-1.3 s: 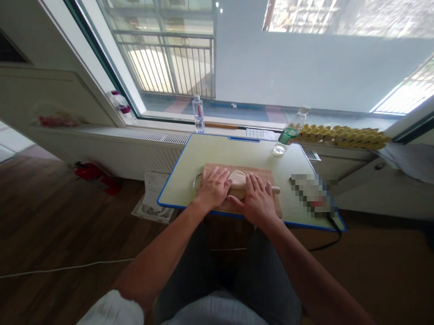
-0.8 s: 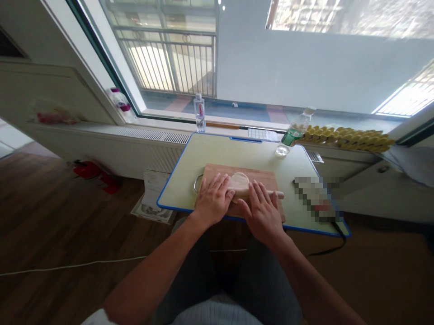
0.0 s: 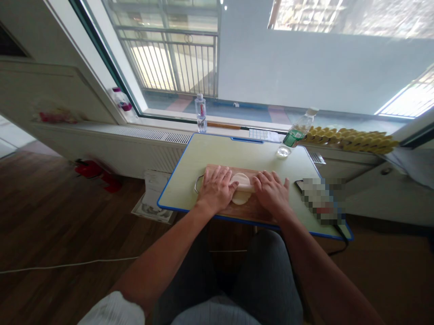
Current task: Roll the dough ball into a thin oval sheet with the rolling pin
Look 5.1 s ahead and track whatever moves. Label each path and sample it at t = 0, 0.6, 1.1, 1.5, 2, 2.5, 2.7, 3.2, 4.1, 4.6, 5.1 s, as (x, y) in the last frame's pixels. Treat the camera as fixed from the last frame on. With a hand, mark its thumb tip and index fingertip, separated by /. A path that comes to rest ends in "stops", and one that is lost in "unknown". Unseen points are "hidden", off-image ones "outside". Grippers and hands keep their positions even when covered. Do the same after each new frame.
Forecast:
left hand: (237, 182)/(233, 171) (233, 168)/(228, 159) (239, 164)/(234, 160) (239, 176)/(235, 168) (240, 175)/(235, 168) (238, 167)/(234, 162) (239, 177)/(235, 169) (238, 171)/(234, 166) (240, 186)/(236, 176) (238, 163)/(234, 161) (235, 176)/(233, 170)
right hand: (255, 178)/(254, 177) (258, 185)/(259, 174) (258, 174)/(261, 165) (260, 182)/(263, 171) (258, 181)/(262, 170) (255, 171)/(260, 162) (257, 177)/(261, 167) (255, 170)/(259, 164) (256, 180)/(259, 173) (253, 170)/(257, 166) (253, 182)/(254, 176)

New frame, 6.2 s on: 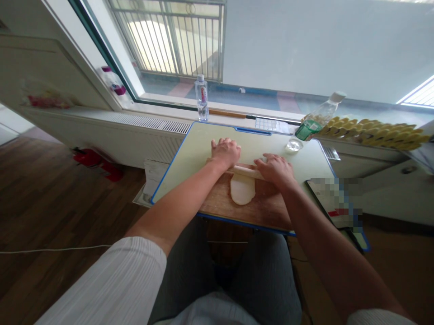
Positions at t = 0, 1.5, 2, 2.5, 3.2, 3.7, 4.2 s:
wooden rolling pin: (248, 172) (247, 181) (247, 186) (247, 181) (246, 174) stops
left hand: (238, 146)/(236, 149) (241, 168)/(238, 165) (240, 175)/(238, 168) (241, 168)/(238, 164) (240, 159)/(238, 159) (238, 150)/(235, 154) (240, 151)/(236, 153)
right hand: (258, 160)/(263, 155) (258, 175)/(265, 169) (258, 180)/(265, 172) (257, 173)/(261, 169) (253, 163)/(261, 157) (252, 155)/(261, 151) (253, 156)/(261, 152)

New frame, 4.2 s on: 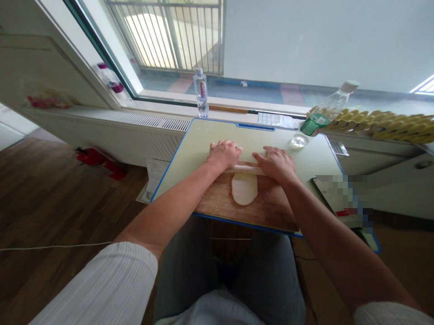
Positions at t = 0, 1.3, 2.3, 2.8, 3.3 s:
wooden rolling pin: (248, 170) (250, 187) (250, 191) (251, 189) (248, 183)
left hand: (241, 148)/(237, 151) (238, 175)/(234, 174) (236, 181)/(238, 172) (246, 168)/(245, 161) (241, 162)/(238, 158)
right hand: (256, 153)/(264, 149) (263, 190)/(272, 179) (262, 197)/(265, 190) (263, 195)/(264, 189) (268, 180)/(270, 171)

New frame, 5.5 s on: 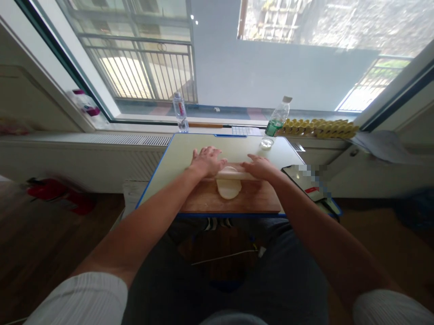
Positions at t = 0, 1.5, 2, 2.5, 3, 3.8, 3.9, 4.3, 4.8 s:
wooden rolling pin: (233, 176) (228, 183) (229, 180) (228, 177) (230, 185) (229, 188) (230, 187) (234, 183) (232, 189)
left hand: (227, 158)/(221, 151) (219, 168)/(219, 164) (221, 164)/(219, 159) (220, 160)/(218, 155) (223, 179)/(222, 168) (224, 195)/(222, 173) (222, 197)/(224, 174) (224, 195)/(226, 174) (224, 193)/(223, 175)
right hand: (242, 162)/(246, 155) (241, 171)/(244, 161) (242, 169)/(244, 159) (239, 163)/(244, 156) (241, 179)/(242, 169) (238, 195)/(240, 178) (240, 195)/(240, 183) (247, 180)/(246, 184) (240, 201)/(243, 195)

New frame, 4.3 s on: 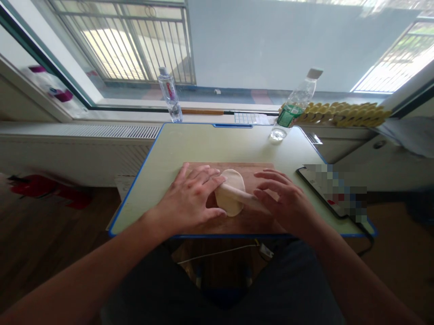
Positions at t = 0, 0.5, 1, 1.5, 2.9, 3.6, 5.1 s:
wooden rolling pin: (237, 194) (234, 203) (254, 174) (259, 172) (260, 170) (236, 184) (233, 178)
left hand: (223, 210)/(227, 181) (224, 208)/(223, 183) (224, 170)/(223, 152) (231, 175)/(231, 170) (236, 205)/(241, 194) (212, 171)/(215, 170) (218, 165)/(216, 160)
right hand: (254, 192)/(253, 196) (245, 220)/(249, 213) (267, 184)/(266, 186) (267, 184)/(268, 183) (272, 182)/(273, 181) (256, 191)/(255, 186) (248, 163)/(246, 156)

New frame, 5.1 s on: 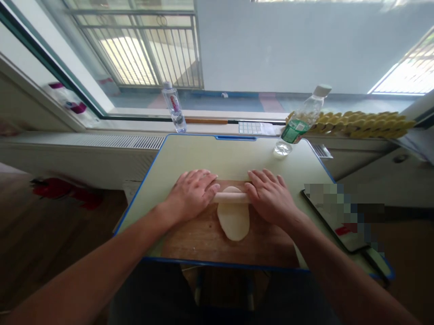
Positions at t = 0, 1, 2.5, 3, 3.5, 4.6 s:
wooden rolling pin: (232, 198) (234, 186) (231, 183) (233, 187) (232, 205) (232, 189)
left hand: (217, 185)/(217, 177) (217, 173)/(219, 168) (214, 167)/(215, 165) (214, 173)/(215, 171) (215, 200)/(211, 186) (220, 169)/(214, 163)

